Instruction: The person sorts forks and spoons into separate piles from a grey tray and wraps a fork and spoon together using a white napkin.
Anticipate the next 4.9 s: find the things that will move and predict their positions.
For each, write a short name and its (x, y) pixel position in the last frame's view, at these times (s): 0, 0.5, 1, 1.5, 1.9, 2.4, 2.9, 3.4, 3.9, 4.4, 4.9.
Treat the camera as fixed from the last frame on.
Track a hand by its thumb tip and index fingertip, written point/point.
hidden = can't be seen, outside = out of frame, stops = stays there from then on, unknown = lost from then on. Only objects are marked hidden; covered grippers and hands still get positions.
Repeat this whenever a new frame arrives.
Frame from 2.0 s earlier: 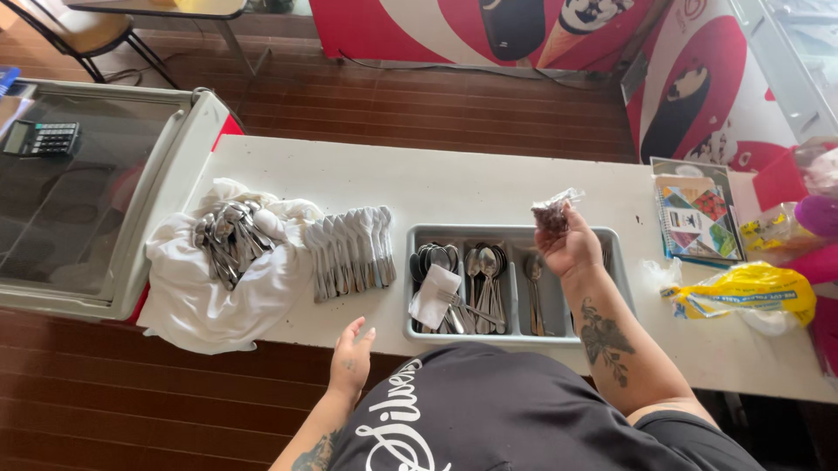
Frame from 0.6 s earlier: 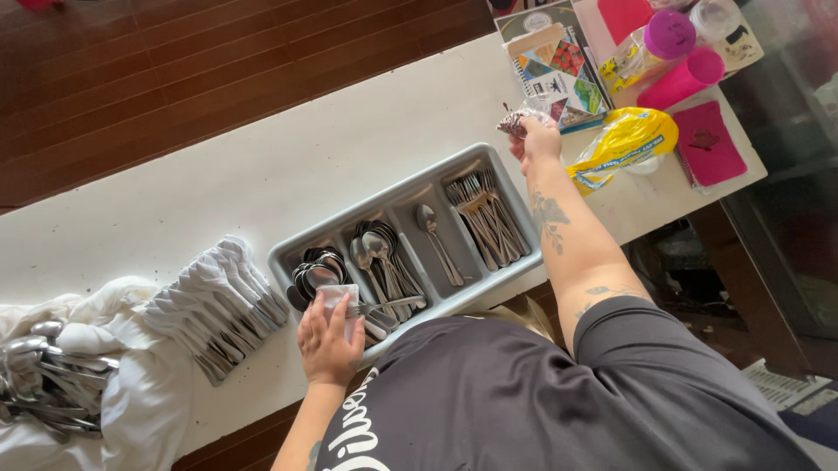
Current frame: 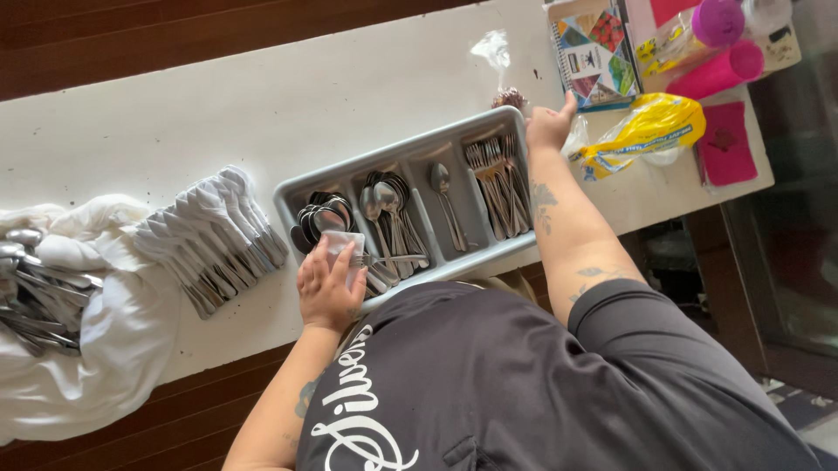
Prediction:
metal spoon: (444, 190) (444, 190) (459, 159) (524, 157) (527, 155) (555, 148) (515, 165) (405, 192) (364, 234) (393, 206) (385, 211)
metal fork: hidden hidden hidden hidden hidden (531, 157) (507, 170) (401, 196) (361, 239) (389, 216) (381, 219)
white paper napkin: (343, 251) (343, 251) (343, 251) (343, 251) (343, 251) (343, 251) (343, 251) (343, 251) (343, 251) (335, 248) (325, 242)
left hand: (363, 274)/(350, 247) (367, 265)/(349, 233) (378, 261)/(361, 229) (369, 242)/(356, 214) (366, 243)/(353, 215) (365, 246)/(349, 215) (353, 251)/(330, 217) (333, 280)/(297, 255) (358, 283)/(343, 257) (340, 270)/(328, 251) (327, 266)/(312, 246)
right hand: (538, 112)/(569, 92) (421, 225)/(423, 219) (460, 184)/(463, 183) (504, 189)/(514, 191) (505, 189)/(513, 194) (518, 182)/(525, 183) (501, 202)/(506, 201) (426, 226)/(415, 216) (383, 264)/(396, 254) (391, 245)/(405, 240) (386, 251)/(400, 245)

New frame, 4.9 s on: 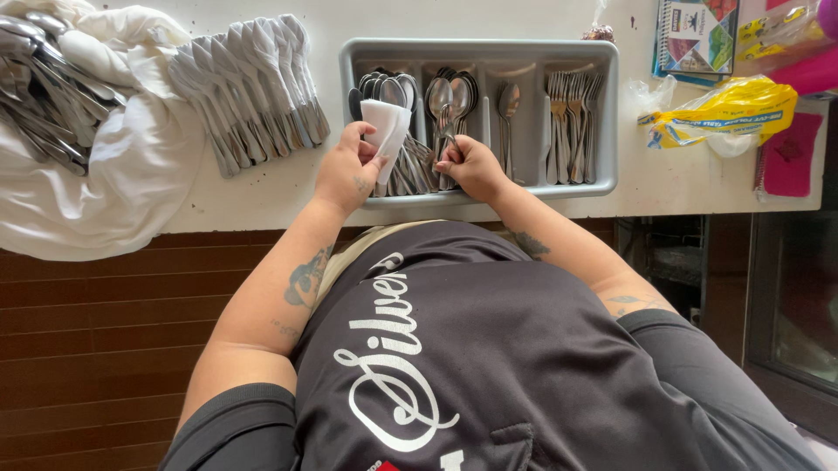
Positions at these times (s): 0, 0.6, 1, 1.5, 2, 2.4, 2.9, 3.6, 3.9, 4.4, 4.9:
metal spoon: (446, 123) (446, 125) (444, 126) (444, 126) (443, 128) (432, 130) (445, 76) (497, 97) (500, 104) (497, 124) (510, 118)
metal fork: (445, 128) (443, 130) (442, 131) (443, 132) (441, 133) (432, 135) (450, 129) (491, 114) (492, 119) (489, 137) (499, 134)
white paper napkin: (385, 133) (389, 137) (391, 137) (391, 135) (392, 135) (387, 135) (407, 129) (440, 158) (443, 166) (434, 175) (446, 157)
white paper napkin: hidden hidden hidden hidden hidden hidden hidden hidden hidden (418, 191) (243, 48)
left hand: (383, 160)/(371, 132) (389, 163)/(379, 139) (388, 162)/(380, 141) (402, 175)/(386, 154) (381, 165)/(388, 148) (384, 167)/(393, 154) (421, 178)/(432, 166) (408, 167)/(397, 110) (409, 179)/(398, 121) (408, 181)/(433, 157) (297, 99)/(291, 74)
right hand: (439, 165)/(458, 162) (439, 165)/(458, 164) (440, 164)/(458, 164) (440, 164)/(459, 164) (438, 167)/(458, 166) (433, 166)/(454, 164) (430, 136)/(424, 132) (460, 162)/(450, 138) (461, 168)/(453, 148) (451, 172)/(457, 168) (461, 167)/(468, 167)

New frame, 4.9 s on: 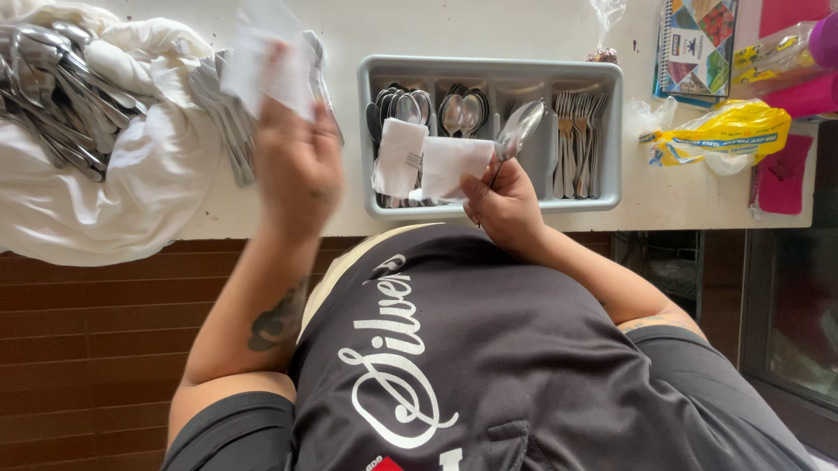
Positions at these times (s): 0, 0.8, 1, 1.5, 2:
metal spoon: (517, 132) (500, 119) stops
metal fork: (507, 147) (492, 136) stops
white paper napkin: (268, 59) (425, 144) stops
left hand: (316, 108)/(312, 84) (418, 198)/(444, 151) (420, 199)/(444, 153) (423, 202)/(447, 152) (433, 198)/(448, 154)
right hand: (469, 178)/(475, 177) (462, 184)/(457, 156) stops

